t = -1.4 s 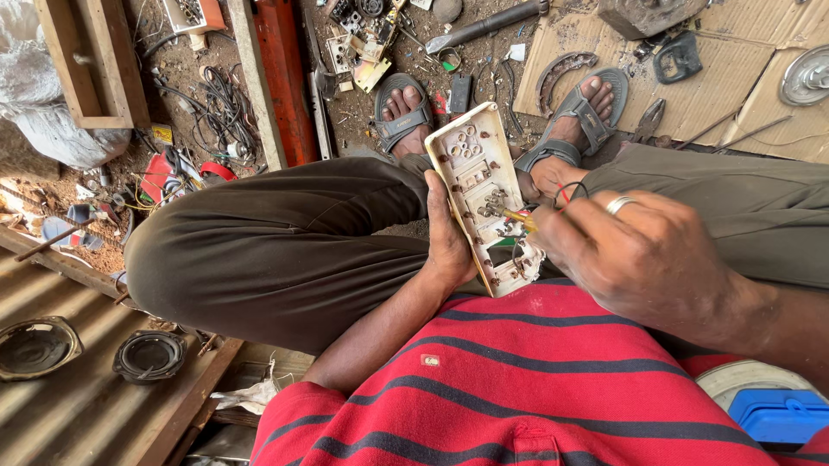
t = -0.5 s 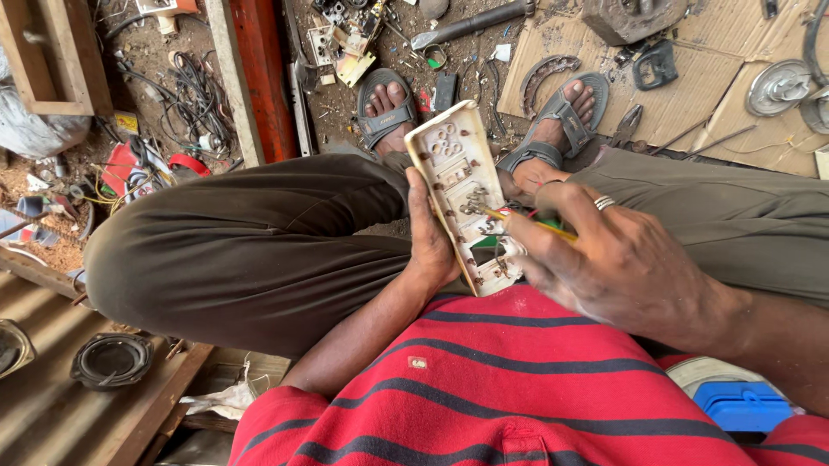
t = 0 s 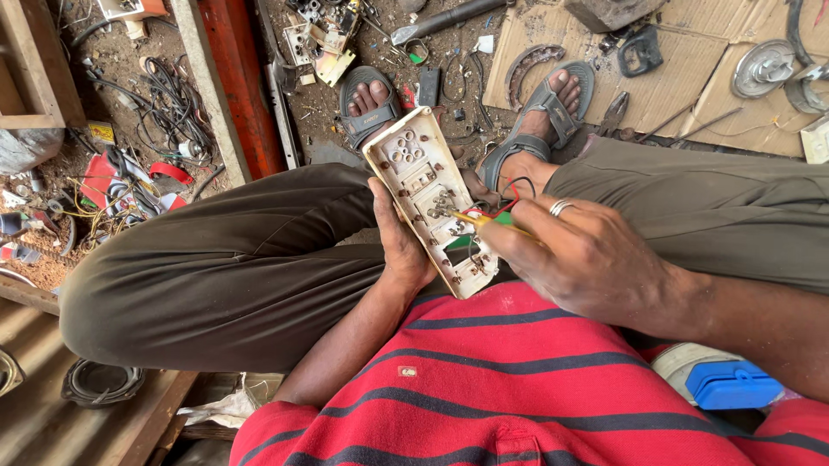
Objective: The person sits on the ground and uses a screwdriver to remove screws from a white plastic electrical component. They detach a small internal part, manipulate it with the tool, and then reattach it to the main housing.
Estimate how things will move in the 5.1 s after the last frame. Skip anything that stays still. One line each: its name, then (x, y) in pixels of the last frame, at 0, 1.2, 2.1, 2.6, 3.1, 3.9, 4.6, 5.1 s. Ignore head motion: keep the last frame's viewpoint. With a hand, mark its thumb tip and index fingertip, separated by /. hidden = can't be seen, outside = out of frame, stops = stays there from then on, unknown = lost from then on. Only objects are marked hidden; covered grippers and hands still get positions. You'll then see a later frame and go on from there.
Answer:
white plastic switchboard housing: (431, 201) (443, 206) (470, 210) (480, 208) (489, 213) (484, 201) (491, 196) (491, 197)
yellow-handled screwdriver: (495, 225) (508, 249) (488, 253) (484, 245) (490, 250) (503, 243) (533, 226) (521, 243)
small white socket block: hidden hidden hidden hidden hidden (498, 218) (536, 215) (521, 226)
left hand: (365, 186)/(451, 159) (378, 177)/(471, 161) (413, 178)/(482, 165) (428, 179)/(489, 168) (437, 176)/(500, 176) (428, 157)/(503, 148) (430, 157)/(503, 135) (435, 154)/(512, 141)
right hand: (506, 260)/(484, 225) (505, 266)/(487, 241) (493, 234)/(469, 208) (493, 231)/(472, 201) (498, 268)/(476, 212) (489, 259)/(472, 214) (519, 257)/(501, 214) (511, 263)/(489, 228)

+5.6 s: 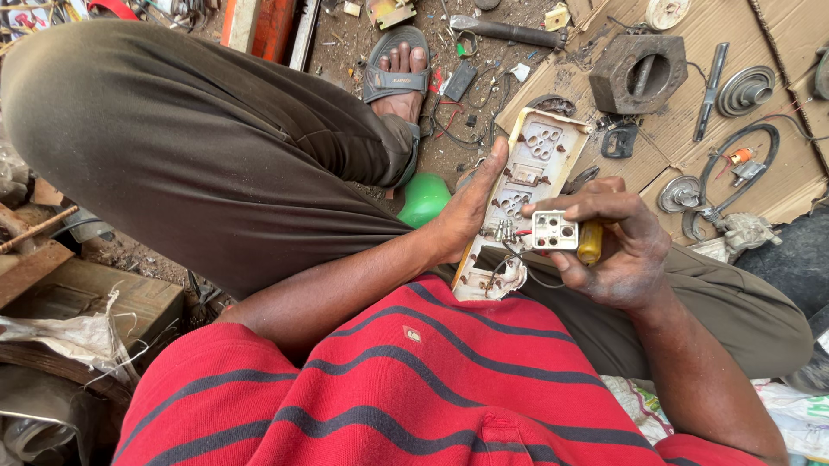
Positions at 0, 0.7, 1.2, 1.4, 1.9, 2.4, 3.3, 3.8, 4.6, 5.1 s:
yellow-handled screwdriver: (589, 241) (602, 234) (686, 209) (686, 209) (565, 212) (537, 226) (524, 255) (638, 208) (507, 232) (640, 178)
small white socket block: (554, 230) (564, 236) (645, 203) (645, 118) (499, 93) stops
small metal terminals and screws: hidden hidden hidden hidden hidden (512, 204) (562, 217) (597, 227) (600, 209) (602, 199)
left hand: (494, 144)/(548, 163) (497, 154)/(542, 170) (489, 148)/(560, 190) (480, 148)/(556, 183) (480, 151)/(536, 176) (480, 152)/(528, 176) (488, 152)/(532, 179) (483, 145)/(541, 178) (485, 146)/(535, 169) (482, 135)/(551, 168)
right hand: (547, 251)/(575, 218) (574, 250)/(552, 223) (658, 198)/(644, 169) (631, 185)/(687, 132) (540, 208)/(560, 193) (517, 223)/(539, 208) (537, 242)/(529, 225) (603, 223)/(591, 210) (498, 248)/(499, 224) (614, 207)/(596, 196)

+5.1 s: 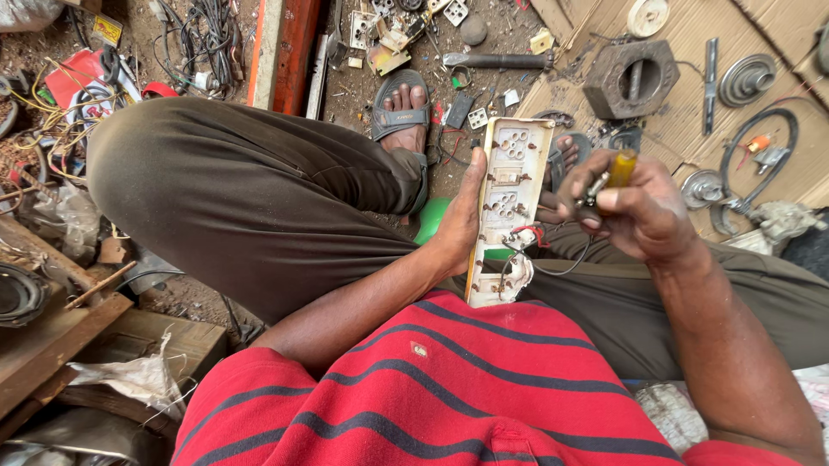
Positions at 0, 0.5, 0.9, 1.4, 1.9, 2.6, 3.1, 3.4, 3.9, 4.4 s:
white plastic switchboard housing: (506, 211) (508, 201) (460, 191) (441, 202) (392, 189) (430, 181) (498, 189) (503, 197) (481, 175) (466, 162)
yellow-handled screwdriver: (622, 170) (519, 226) (576, 40) outside outside (655, 8) (586, 234) (564, 226) (680, 195) (618, 229)
small metal terminals and screws: (589, 194) (569, 112) (554, 51) outside hidden hidden hidden hidden hidden hidden
left hand: (473, 151)/(546, 173) (490, 155)/(523, 179) (409, 131)/(484, 127) (383, 171)/(433, 147) (341, 176)/(400, 148) (365, 150)/(446, 131) (454, 138)/(535, 158) (468, 138)/(536, 169) (428, 125)/(513, 140) (411, 137)/(482, 125)
right hand: (602, 201)/(584, 193) (524, 235)/(515, 205) outside/(564, 23) outside outside (616, 24)/(601, 26) (548, 236)/(560, 199) (552, 233)/(563, 207) (638, 200)/(650, 178) (617, 242)/(638, 220)

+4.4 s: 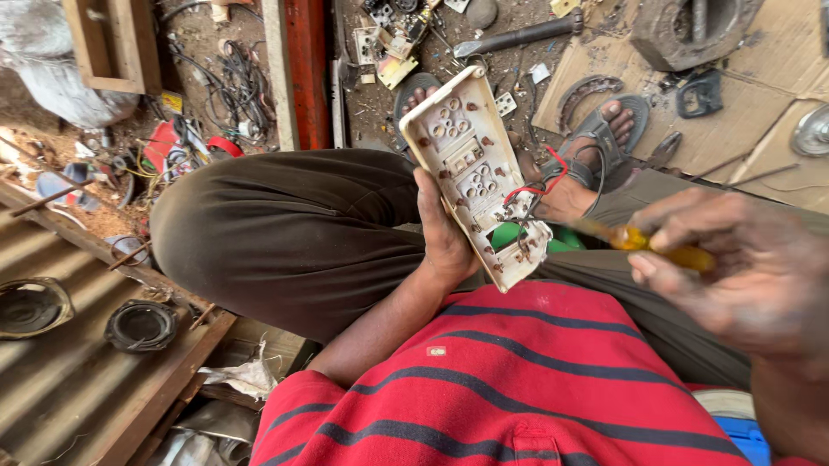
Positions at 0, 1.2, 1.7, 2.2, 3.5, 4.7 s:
white plastic switchboard housing: (477, 180) (465, 172) (471, 176) (462, 176) (491, 186) (447, 182)
yellow-handled screwdriver: (644, 242) (580, 266) (577, 239) (582, 234) (666, 193) (597, 230)
left hand: (412, 172)/(491, 134) (389, 165)/(482, 135) (415, 195)/(478, 140) (393, 169)/(463, 123) (430, 169)/(520, 160) (368, 175)/(460, 126)
right hand: (645, 257)/(668, 231) (565, 273)/(573, 247) (539, 242)/(543, 233) (557, 244)/(548, 223) (638, 199)/(650, 182) (594, 240)/(591, 238)

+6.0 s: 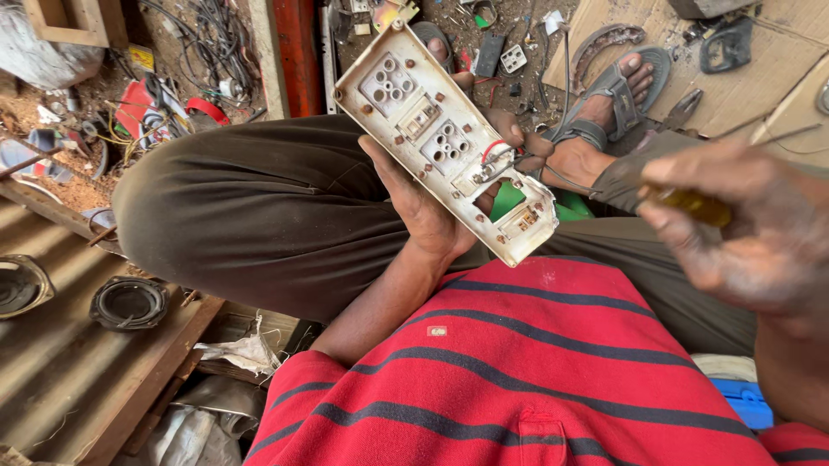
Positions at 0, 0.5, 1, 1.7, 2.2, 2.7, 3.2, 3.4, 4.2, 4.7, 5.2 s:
white plastic switchboard housing: (444, 142) (451, 147) (456, 157) (476, 175) (480, 212) (481, 179) (484, 168) (482, 163) (482, 153) (490, 163) (497, 162)
yellow-handled screwdriver: (680, 201) (577, 206) (588, 209) (552, 204) (554, 207) (544, 201) (550, 199) (564, 197) (574, 185) (589, 193) (562, 211)
left hand: (353, 140)/(465, 88) (381, 191)/(481, 99) (400, 218)/(487, 109) (467, 214)/(507, 126) (516, 238)/(508, 145) (451, 237)/(500, 134) (446, 208)/(503, 125) (444, 201)/(506, 124) (444, 189)/(500, 127) (448, 186)/(514, 128) (441, 159)/(521, 127)
right hand: (647, 200)/(664, 162) (583, 228)/(585, 196) (583, 217)/(580, 192) (578, 235)/(576, 205) (580, 201)/(566, 222) (596, 228)/(570, 198) (595, 228)/(579, 205) (584, 224)/(588, 193) (602, 211)/(606, 175) (620, 221)/(599, 187) (562, 221)/(573, 192)

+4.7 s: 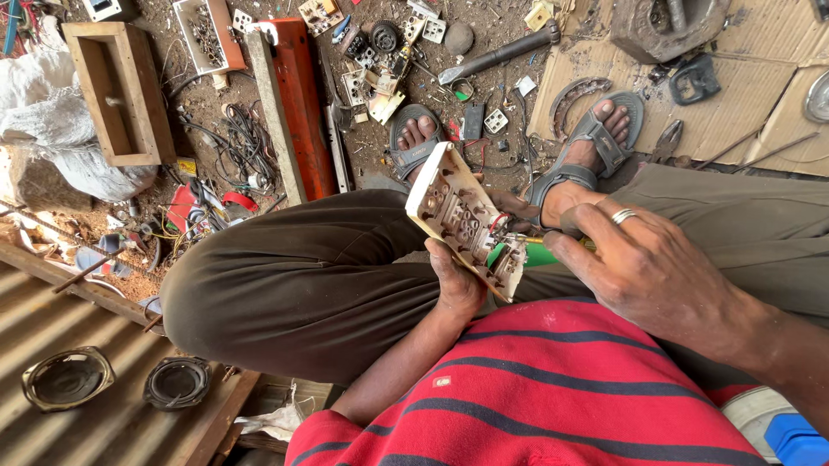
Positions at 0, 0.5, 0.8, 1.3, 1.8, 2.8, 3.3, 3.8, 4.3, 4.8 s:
white plastic switchboard housing: (465, 221) (476, 218) (486, 218) (487, 211) (494, 209) (497, 206) (431, 207) (310, 228) (417, 210) (463, 221)
yellow-handled screwdriver: (551, 241) (531, 258) (527, 262) (536, 252) (530, 255) (551, 240) outside outside (516, 135) (507, 248)
left hand: (428, 247)/(485, 188) (424, 222)/(494, 185) (435, 218)/(501, 186) (441, 209)/(516, 186) (444, 207)/(529, 182) (450, 201)/(519, 168) (396, 217)/(449, 168) (276, 258)/(326, 177) (377, 226)/(447, 181) (420, 225)/(490, 199)
right hand: (582, 263)/(558, 235) (534, 266)/(537, 241) (528, 268)/(521, 240) (529, 261)/(515, 235) (531, 252)/(517, 233) (524, 237)/(525, 228) (338, 8)/outside outside (466, 131)/(447, 104) (504, 255)/(486, 237)

